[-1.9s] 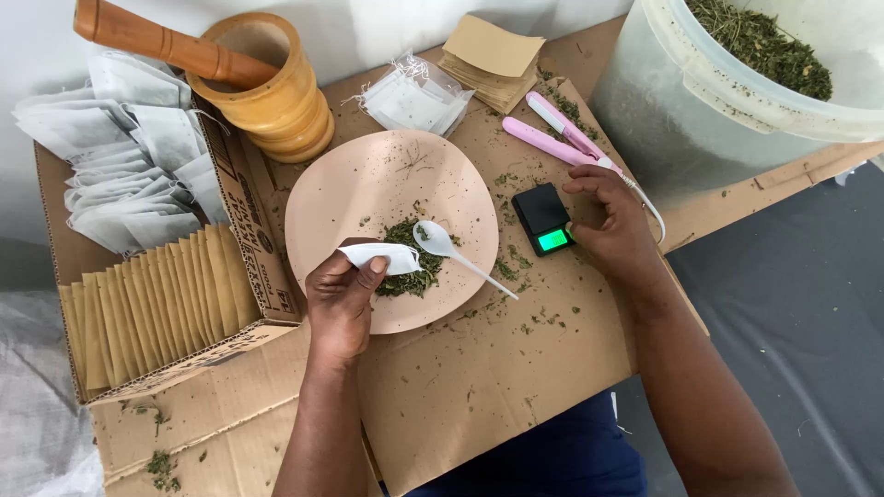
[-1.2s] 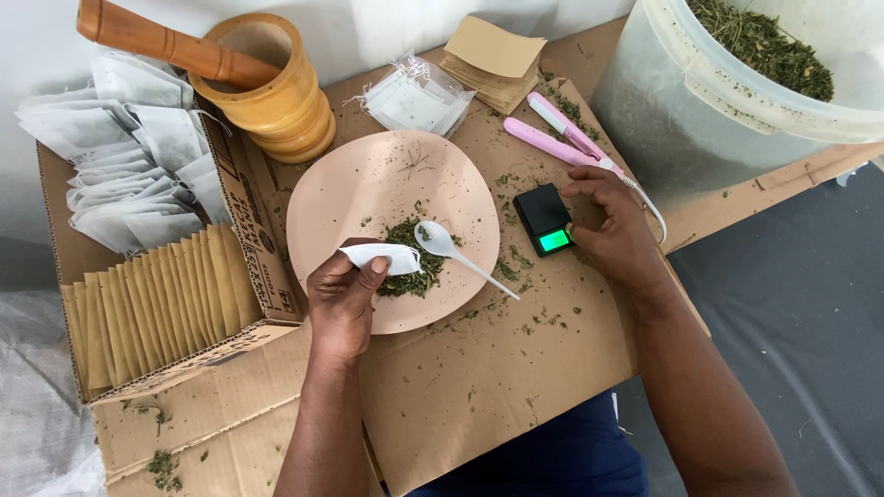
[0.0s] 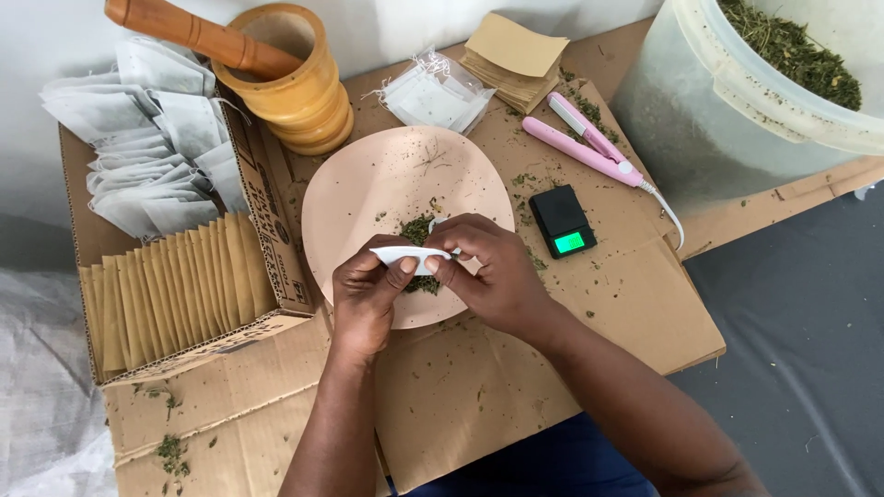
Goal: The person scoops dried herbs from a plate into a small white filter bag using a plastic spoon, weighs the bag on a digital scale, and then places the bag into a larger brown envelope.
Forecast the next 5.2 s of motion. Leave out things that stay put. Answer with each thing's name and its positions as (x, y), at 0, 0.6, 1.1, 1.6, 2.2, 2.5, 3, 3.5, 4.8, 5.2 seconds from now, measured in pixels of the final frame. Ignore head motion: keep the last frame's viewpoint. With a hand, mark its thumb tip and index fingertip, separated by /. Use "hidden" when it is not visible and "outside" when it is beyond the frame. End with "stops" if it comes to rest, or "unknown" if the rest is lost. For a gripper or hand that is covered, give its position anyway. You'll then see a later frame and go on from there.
white filter bag: (412, 258) (563, 178) (565, 187) (560, 196) stops
left hand: (415, 257)/(417, 248) (387, 256)/(398, 235) (389, 256)/(398, 236) (389, 256)/(398, 236) (389, 256)/(399, 237) (389, 256)/(400, 236) (390, 256)/(399, 236) stops
right hand: (429, 257)/(425, 247) (584, 165)/(582, 176) (587, 179)/(589, 181) (575, 186)/(573, 184) (573, 193)/(571, 185) (575, 190)/(572, 182) (582, 181)/(579, 174) (611, 169)/(599, 169) (612, 168)/(602, 170) (605, 168)/(597, 165)

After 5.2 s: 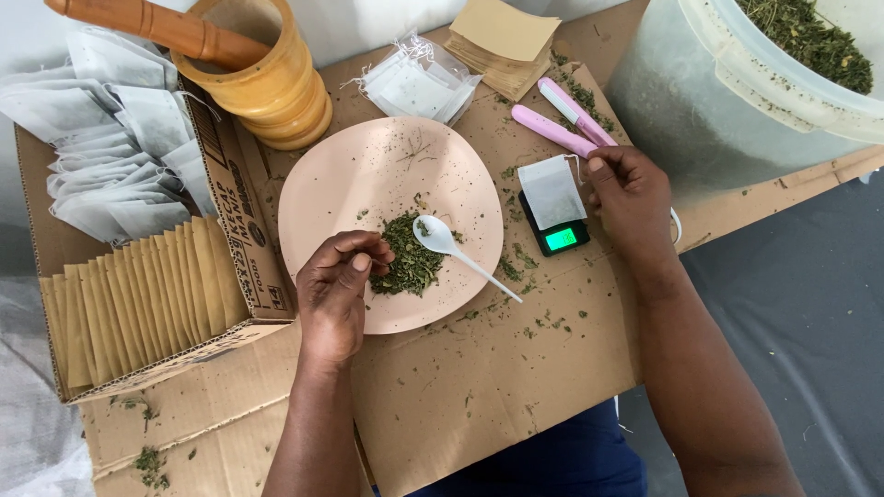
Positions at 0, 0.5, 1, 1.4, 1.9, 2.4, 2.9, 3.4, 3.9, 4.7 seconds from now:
white filter bag: (551, 192) (551, 191) (552, 192) (569, 172) (408, 240) (355, 234) stops
left hand: (362, 258)/(372, 236) (363, 257)/(373, 236) (362, 257)/(373, 236) (369, 260)/(379, 238) (392, 265)/(379, 226) (347, 244)/(347, 238) (349, 241)/(348, 237) (354, 242)/(351, 236) stops
right hand: (599, 160)/(590, 157) (589, 159)/(569, 158) (590, 163)/(564, 166) (633, 160)/(597, 170) (444, 254)/(421, 225) (511, 222)/(494, 200) (606, 207)/(564, 201) (599, 206)/(556, 204) stops

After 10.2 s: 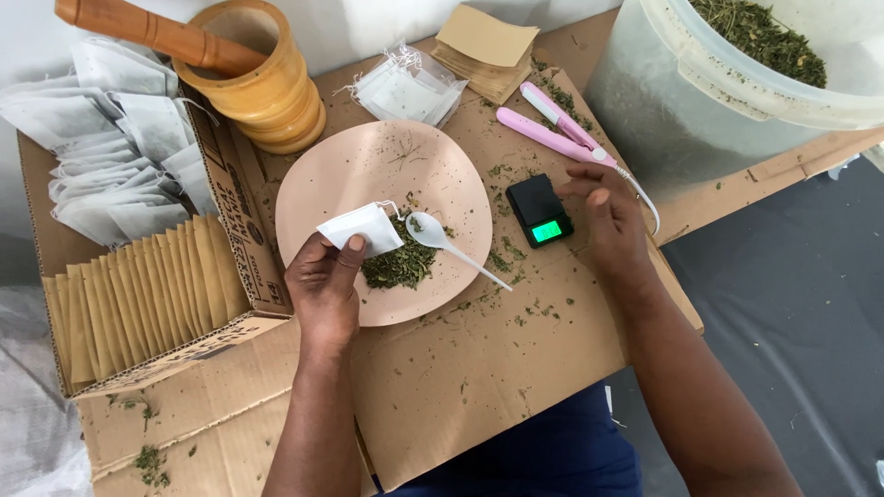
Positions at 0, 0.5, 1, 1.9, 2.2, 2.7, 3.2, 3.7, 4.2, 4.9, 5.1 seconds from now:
left hand: (359, 234)/(358, 227) (361, 234)/(358, 228) (360, 235)/(358, 227) (362, 234)/(361, 226) (361, 234)/(359, 228) (364, 234)/(361, 225) (366, 236)/(363, 227) (364, 237)/(363, 229) (366, 241)/(364, 230) (368, 242)/(367, 234) (372, 246)/(373, 238)
right hand: (605, 187)/(557, 187) (572, 212)/(562, 185) (570, 213)/(559, 182) (572, 206)/(563, 180) (575, 202)/(566, 178) (569, 202)/(563, 180) (564, 197)/(562, 178) (568, 198)/(563, 179) (566, 198)/(562, 179) (547, 199)/(546, 176) (455, 229)/(442, 197)

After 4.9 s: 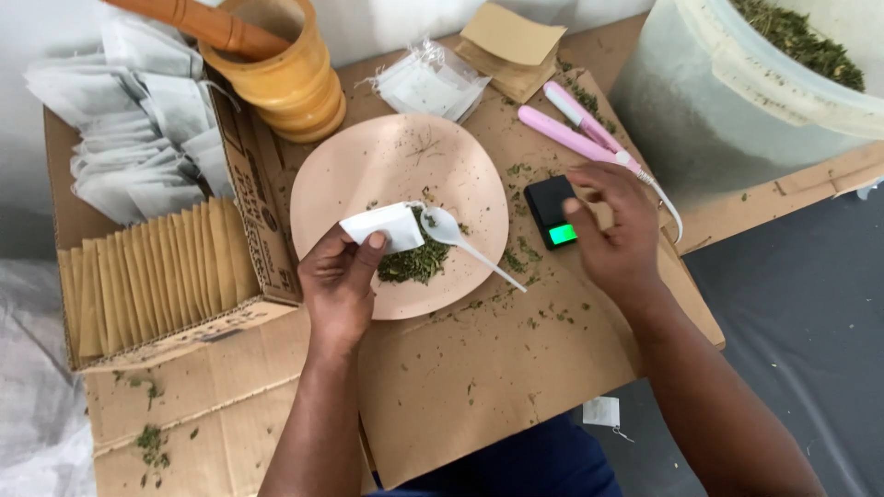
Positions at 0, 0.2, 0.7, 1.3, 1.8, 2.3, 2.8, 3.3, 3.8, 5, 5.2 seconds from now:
white filter bag: (385, 228) (388, 230) (410, 217) (570, 173) (559, 185) stops
right hand: (567, 197)/(568, 174) (471, 222)/(460, 188) (431, 215)/(416, 172) (590, 170)/(610, 129) (577, 182)/(594, 140) (576, 184)/(585, 151) (589, 173)/(591, 150) (603, 168)/(602, 153) (603, 169)/(601, 153) (590, 174)/(586, 158) (587, 171)/(583, 156)

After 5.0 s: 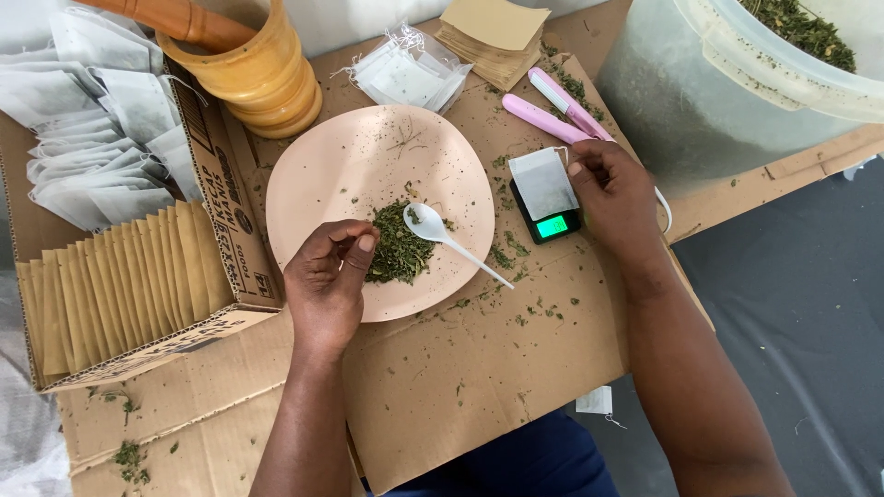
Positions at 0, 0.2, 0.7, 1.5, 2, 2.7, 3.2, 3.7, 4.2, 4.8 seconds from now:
white filter bag: (543, 184) (542, 183) (541, 183) (548, 161) (360, 221) (314, 221) (326, 223) (344, 226) (365, 232) (374, 234)
white plastic spoon: (445, 239) (445, 239) (445, 239) (445, 239) (440, 237) (434, 235) (439, 224) (427, 192) (408, 203) (397, 224)
left hand: (368, 238)/(369, 228) (368, 238)/(369, 227) (369, 238)/(370, 229) (376, 241)/(373, 226) (363, 240)/(336, 200) (294, 223)/(294, 224) (301, 222)/(311, 226) (319, 225)/(325, 234) (348, 232)/(347, 233) (356, 231)/(357, 228)
right hand: (577, 165)/(573, 149) (574, 162)/(569, 146) (566, 162)/(568, 145) (572, 160)/(584, 129) (381, 215)/(373, 174) (441, 232)/(445, 224) (451, 234)/(454, 224) (437, 200)/(437, 189) (420, 204)/(413, 195) (399, 225)/(399, 215)

